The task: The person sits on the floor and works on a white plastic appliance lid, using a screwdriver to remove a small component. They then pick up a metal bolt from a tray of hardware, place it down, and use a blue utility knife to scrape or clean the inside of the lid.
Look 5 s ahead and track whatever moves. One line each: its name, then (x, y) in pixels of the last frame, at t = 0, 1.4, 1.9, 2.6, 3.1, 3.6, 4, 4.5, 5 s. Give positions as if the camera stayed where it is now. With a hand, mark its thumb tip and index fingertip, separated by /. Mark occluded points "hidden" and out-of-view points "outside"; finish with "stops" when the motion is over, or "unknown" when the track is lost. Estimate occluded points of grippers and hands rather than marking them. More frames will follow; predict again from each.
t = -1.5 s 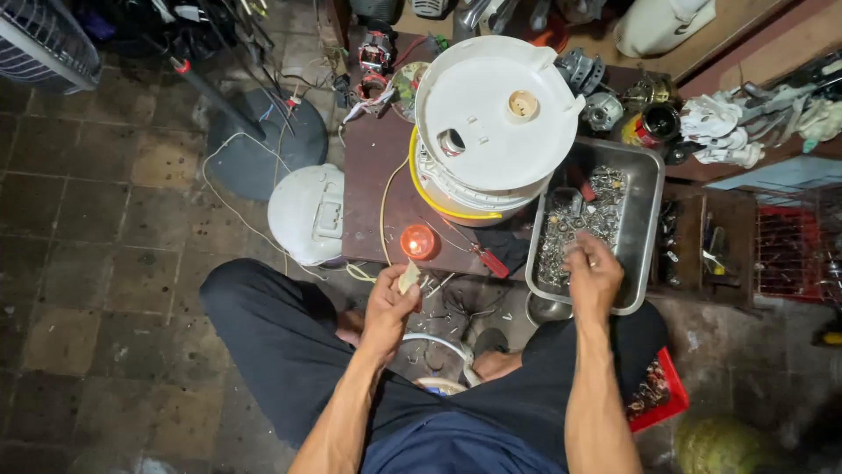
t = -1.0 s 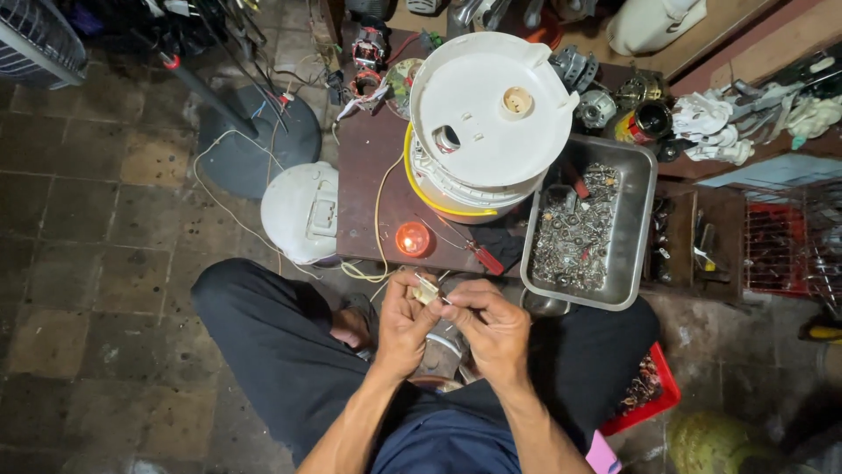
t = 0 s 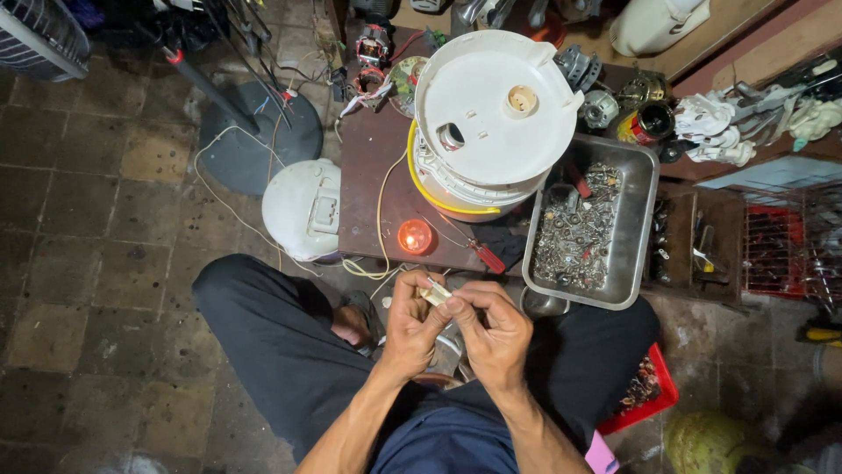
small cream plastic latch: (435, 295) (436, 292) (402, 274) (398, 268) (407, 272) (410, 273) (412, 275) (415, 278) (418, 280)
red-handled screwdriver: (485, 254) (485, 254) (485, 254) (458, 245) (456, 284) (457, 287) (455, 292) (458, 302) (496, 350)
left hand: (452, 304)/(431, 289) (449, 300)/(430, 285) (416, 280)/(403, 263) (409, 270)/(398, 255) (416, 274)/(406, 259) (419, 276)/(408, 260) (423, 277)/(415, 262) (426, 283)/(421, 269) (427, 286)/(424, 273)
right hand: (453, 300)/(455, 299) (461, 300)/(460, 295) (471, 253)/(473, 243) (471, 276)/(473, 268) (466, 300)/(454, 291) (469, 298)/(460, 291) (463, 303)/(461, 301) (464, 309)/(461, 325) (463, 314)/(462, 327)

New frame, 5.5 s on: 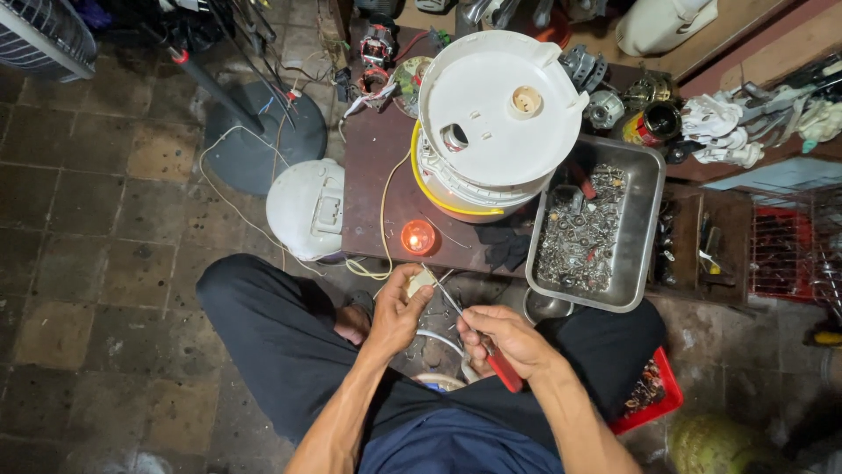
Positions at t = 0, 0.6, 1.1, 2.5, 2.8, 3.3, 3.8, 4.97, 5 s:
small cream plastic latch: (420, 282) (386, 271) (382, 269) (346, 271) (335, 264) (327, 267) (324, 262) (320, 199) (319, 199)
red-handled screwdriver: (493, 355) hidden hidden (489, 243) stops
small round lamp with translucent orange shade: (418, 237) (418, 237) (418, 237) (417, 241) (441, 285) (540, 263) (647, 107) hidden hidden
left hand: (429, 288)/(425, 274) (377, 266)/(398, 251) (357, 261)/(402, 249) (320, 267)/(365, 251) (313, 261)/(354, 247) (310, 260)/(341, 252) (306, 257)/(333, 249) (323, 199)/(320, 198) (322, 198)/(319, 197)
right hand: (462, 313)/(461, 330) (477, 244)/(470, 231) (466, 246)/(467, 235) (397, 260)/(438, 216) (418, 317)/(463, 247) (517, 286)/(550, 238) (620, 123)/(669, 81) (435, 1)/(454, 21) outside/(456, 24)

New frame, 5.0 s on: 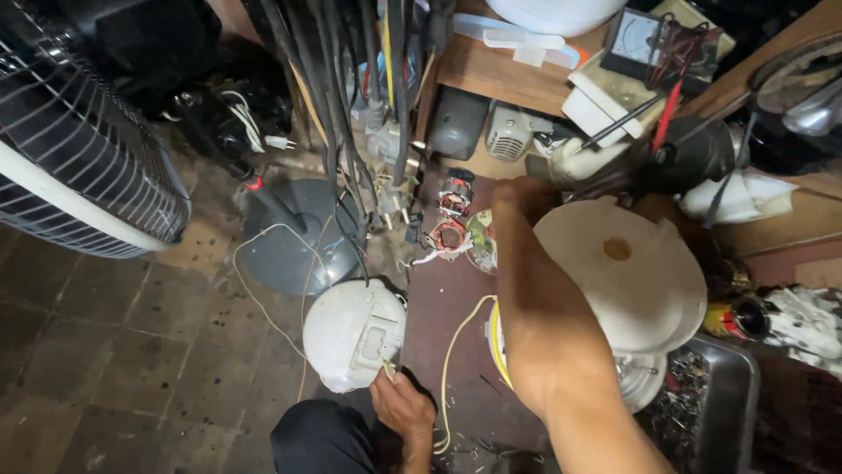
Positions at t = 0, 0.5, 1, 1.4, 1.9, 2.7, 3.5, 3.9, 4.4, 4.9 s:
white round plastic lid: (621, 276) (621, 276) (621, 276) (621, 276) (621, 276) (681, 250) outside outside outside outside
small cream plastic latch: (389, 371) (390, 369) (394, 369) (396, 368) (401, 367) (399, 368) (443, 461) outside outside outside
small round lamp with translucent orange shade: hidden (518, 193) (706, 307) (775, 303) hidden hidden hidden hidden hidden hidden
left hand: (395, 375)/(387, 366) (398, 373)/(388, 367) (400, 372)/(391, 367) (403, 370)/(391, 367) (408, 369)/(397, 366) (406, 370)/(395, 366) (431, 461)/(448, 430) outside outside outside
right hand: (548, 177)/(543, 197) (498, 197)/(509, 197) (654, 316)/(685, 262) (730, 312)/(760, 287) (664, 305)/(670, 299) (725, 280)/(712, 276) outside outside outside outside

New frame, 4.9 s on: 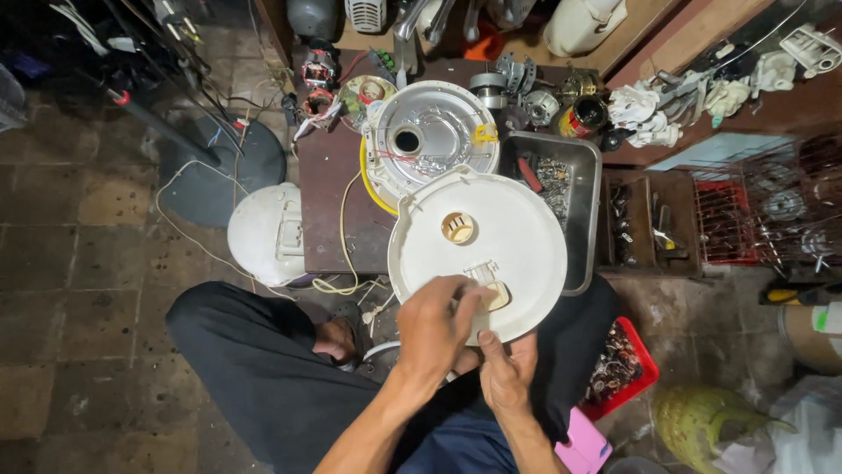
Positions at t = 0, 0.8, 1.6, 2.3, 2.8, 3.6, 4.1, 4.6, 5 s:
white round plastic lid: (479, 257) (462, 257) (458, 266) (457, 263) (447, 264) (467, 273) (469, 269) stops
small cream plastic latch: (491, 290) (475, 292) (473, 295) (475, 296) (469, 297) (476, 319) (480, 315) stops
left hand: (477, 291)/(472, 295) (408, 309)/(411, 276) (397, 343)/(388, 283) (380, 315)/(387, 268) (366, 328)/(383, 277) (392, 326)/(408, 292) (398, 322)/(414, 284) (407, 317)/(413, 278) (405, 323)/(416, 278)
right hand: (484, 332)/(513, 288) (462, 321)/(499, 287) (456, 322)/(486, 288) (460, 322)/(490, 294) (443, 324)/(488, 281) (463, 348)/(460, 291) (466, 344)/(463, 292) (470, 342)/(465, 289) (476, 340)/(468, 288)

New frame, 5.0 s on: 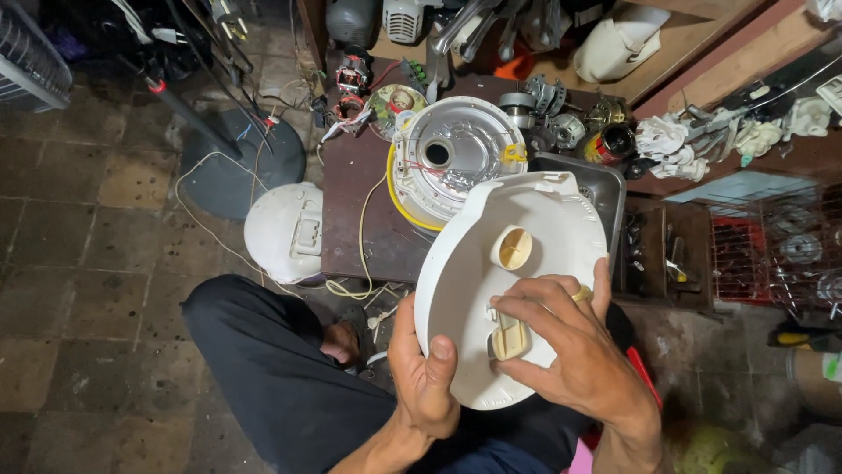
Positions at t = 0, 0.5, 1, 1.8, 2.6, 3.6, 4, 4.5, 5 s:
white round plastic lid: (512, 288) (513, 286) (490, 291) (476, 301) (493, 299) (521, 291) (524, 295) (527, 298) (549, 293)
small cream plastic latch: (510, 334) (514, 335) (501, 337) (490, 339) (502, 333) (516, 341) (520, 345) (524, 348) (537, 343)
left hand: (443, 340)/(449, 295) (417, 342)/(438, 296) (363, 343)/(398, 280) (363, 363)/(383, 303) (398, 382)/(387, 310) (417, 353)/(424, 284) (421, 344)/(447, 305) (422, 338)/(449, 296) (462, 356)/(467, 300)
right hand: (500, 361)/(497, 308) (494, 365)/(501, 302) (573, 390)/(679, 363) (502, 385)/(581, 391) (475, 366)/(528, 312) (496, 371)/(504, 312) (499, 373)/(504, 313) (503, 377)/(504, 317) (516, 371)/(526, 311)

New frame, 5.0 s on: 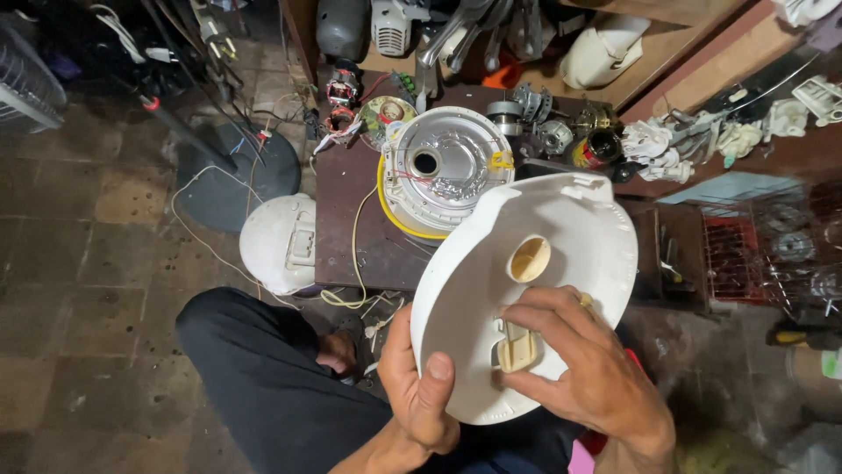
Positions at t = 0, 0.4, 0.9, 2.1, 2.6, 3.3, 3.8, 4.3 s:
white round plastic lid: (524, 296) (510, 289) (484, 297) (458, 288) (462, 291) (470, 293) stops
small cream plastic latch: (518, 346) (511, 338) (498, 338) (478, 328) (480, 325) (485, 328) stops
left hand: (439, 360)/(446, 306) (423, 346)/(436, 303) (375, 371)/(386, 306) (346, 358)/(339, 320) (360, 365)/(351, 308) (373, 373)/(401, 307) (376, 367)/(367, 306) (373, 364)/(352, 306)
right hand: (500, 374)/(506, 315) (493, 373)/(499, 304) (494, 380)/(532, 314) (493, 364)/(546, 347) (462, 356)/(511, 333) (466, 350)/(514, 327) (465, 348)/(509, 327) (464, 343)/(506, 327)

